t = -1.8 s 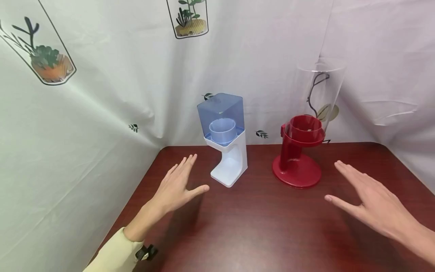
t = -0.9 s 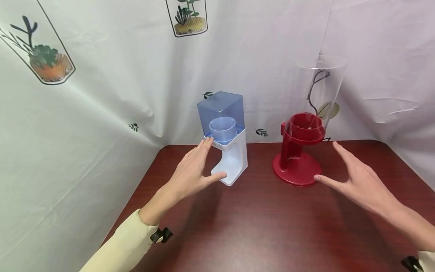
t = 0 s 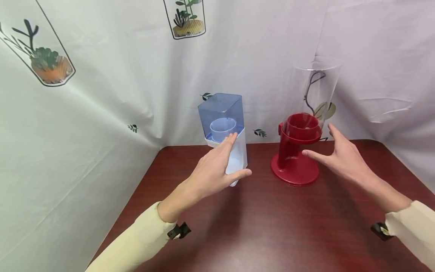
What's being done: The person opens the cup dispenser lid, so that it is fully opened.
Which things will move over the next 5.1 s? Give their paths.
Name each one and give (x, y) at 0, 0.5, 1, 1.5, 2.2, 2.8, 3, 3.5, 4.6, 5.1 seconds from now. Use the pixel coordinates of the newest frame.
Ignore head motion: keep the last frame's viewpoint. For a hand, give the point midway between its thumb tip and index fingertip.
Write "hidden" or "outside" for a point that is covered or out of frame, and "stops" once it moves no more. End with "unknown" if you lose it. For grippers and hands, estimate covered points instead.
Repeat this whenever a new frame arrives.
red cup dispenser base: (297, 148) (297, 148) (297, 148) (297, 148) (297, 148) (298, 149) (298, 150) (295, 153) (276, 176) (270, 182)
clear cylindrical dispenser lid: (310, 97) (310, 97) (310, 97) (310, 97) (310, 97) (310, 99) (309, 99) (309, 99) (283, 120) (277, 126)
left hand: (241, 152) (256, 144) (264, 133) (274, 127) (282, 126) (287, 130) (287, 130) (285, 133) (261, 157) (252, 163)
right hand: (317, 135) (309, 132) (306, 130) (305, 130) (307, 129) (307, 129) (308, 129) (307, 132) (285, 156) (280, 162)

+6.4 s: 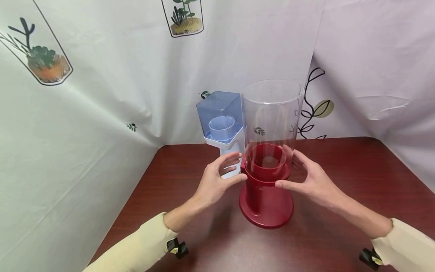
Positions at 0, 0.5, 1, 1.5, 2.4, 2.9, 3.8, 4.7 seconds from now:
left hand: (241, 165) (247, 164) (249, 165) (249, 168) (250, 168) (256, 171) (257, 166) (260, 169)
right hand: (278, 165) (281, 168) (277, 169) (276, 168) (277, 168) (277, 168) (275, 156) (273, 108)

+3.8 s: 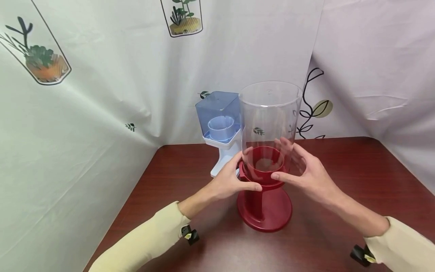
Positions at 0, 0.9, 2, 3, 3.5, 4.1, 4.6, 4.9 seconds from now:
clear cylindrical dispenser lid: (268, 132) (269, 132) (268, 132) (270, 132) (272, 130) (275, 126) (285, 120) (296, 115)
right hand: (274, 155) (272, 108) (265, 92) (267, 94) (269, 90) (277, 79) (291, 67) (305, 62)

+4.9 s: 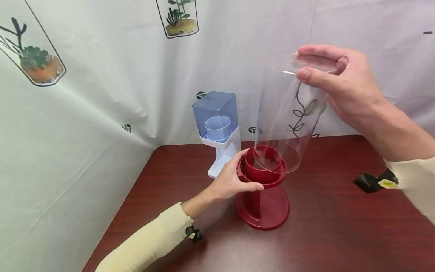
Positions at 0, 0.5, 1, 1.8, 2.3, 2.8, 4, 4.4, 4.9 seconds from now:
red cup dispenser base: (262, 187) (262, 186) (262, 186) (263, 186) (263, 185) hidden (263, 185) (264, 185) (276, 182)
clear cylindrical dispenser lid: (291, 114) (306, 110) (318, 108) (315, 123) (313, 129) (310, 132) (310, 134) stops
right hand: (299, 62) (322, 58) (335, 59) (320, 88) (318, 98) (314, 103) (312, 108) (313, 108) (318, 108)

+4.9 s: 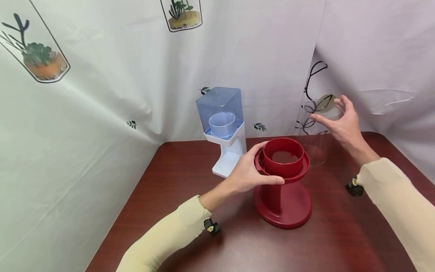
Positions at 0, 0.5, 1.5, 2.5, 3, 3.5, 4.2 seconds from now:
red cup dispenser base: (282, 181) (298, 176) (326, 171) (342, 169) (351, 168) stops
left hand: (277, 161) (294, 153) (328, 149) unknown
right hand: (329, 103) (346, 101) (349, 119) (301, 153) (284, 157) (275, 149) (256, 129)

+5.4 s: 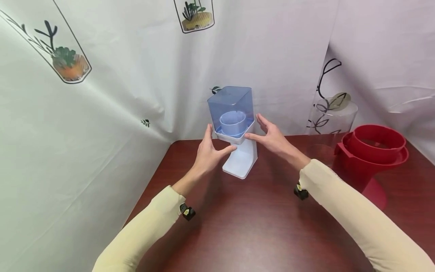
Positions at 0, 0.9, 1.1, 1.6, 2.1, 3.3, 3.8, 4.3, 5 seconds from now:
white cup dispenser with blue lid: (234, 132) (233, 132) (233, 132) (236, 134) (244, 134) (268, 150) (271, 157) stops
left hand: (219, 133) (224, 129) (224, 129) (226, 129) (233, 130) (251, 149) (252, 156) (252, 161) (251, 160)
right hand: (250, 123) (247, 122) (247, 122) (249, 122) (258, 124) (289, 145) (295, 158) (296, 166) (294, 168)

